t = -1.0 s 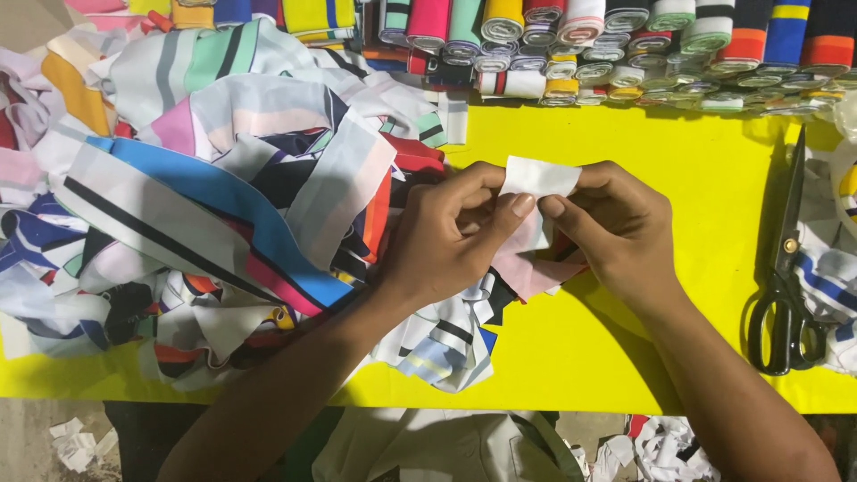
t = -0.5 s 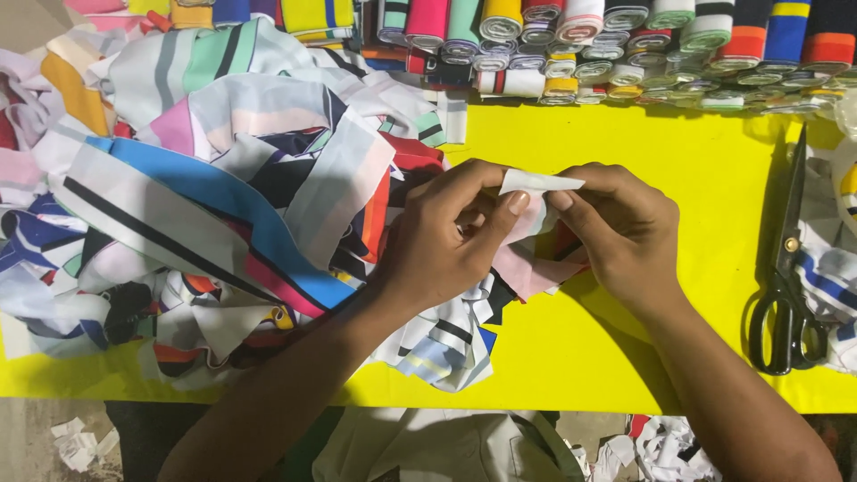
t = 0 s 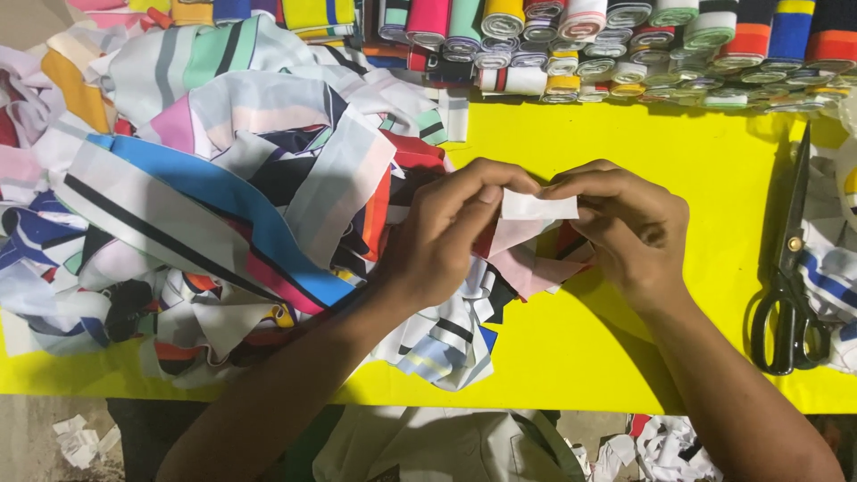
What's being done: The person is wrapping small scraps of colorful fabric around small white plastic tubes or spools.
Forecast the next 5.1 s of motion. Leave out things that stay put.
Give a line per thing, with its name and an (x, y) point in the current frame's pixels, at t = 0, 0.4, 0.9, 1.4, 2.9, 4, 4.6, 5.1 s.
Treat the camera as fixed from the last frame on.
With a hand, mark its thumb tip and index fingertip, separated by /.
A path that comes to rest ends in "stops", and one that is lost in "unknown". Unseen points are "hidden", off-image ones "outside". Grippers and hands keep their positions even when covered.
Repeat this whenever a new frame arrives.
red, black and white striped fabric strip: (537, 209) (533, 200) (533, 196) (529, 198) (534, 198) (533, 213) (531, 190) (526, 191)
left hand: (500, 193)/(531, 187) (531, 214)/(529, 190) (528, 208)/(529, 188) (527, 205)/(525, 190) (525, 207)/(526, 183) (495, 200)/(530, 196) (527, 205)/(526, 173) (525, 203)/(526, 178)
right hand: (577, 213)/(554, 197) (550, 207)/(548, 191) (544, 206)/(547, 185) (550, 199)/(548, 194) (551, 206)/(549, 191) (574, 211)/(552, 201) (547, 207)/(557, 167) (542, 206)/(545, 185)

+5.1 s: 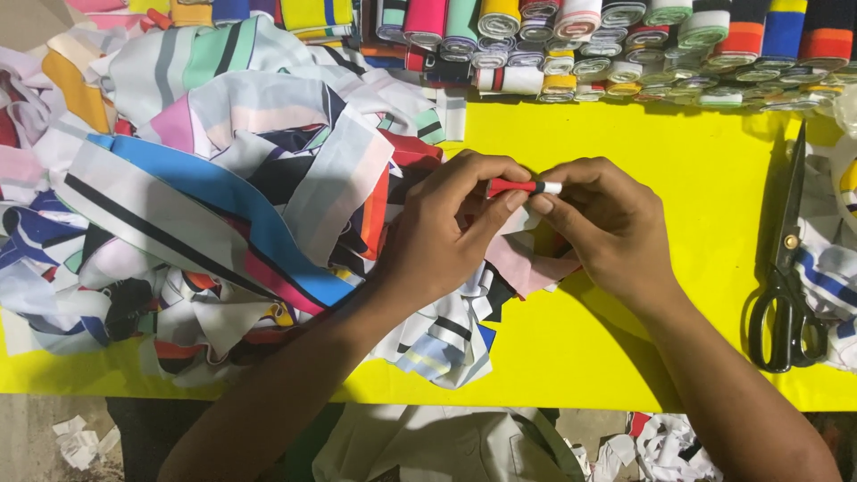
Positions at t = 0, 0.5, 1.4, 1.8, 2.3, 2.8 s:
left hand: (523, 200)/(523, 175) (525, 205)/(519, 183) (517, 198)/(522, 177) (500, 208)/(522, 191) (526, 206)/(525, 180) (524, 211)/(521, 189)
right hand: (540, 204)/(542, 184) (541, 206)/(545, 190) (550, 201)/(552, 186) (559, 206)/(552, 192) (543, 207)/(552, 177) (546, 202)/(549, 185)

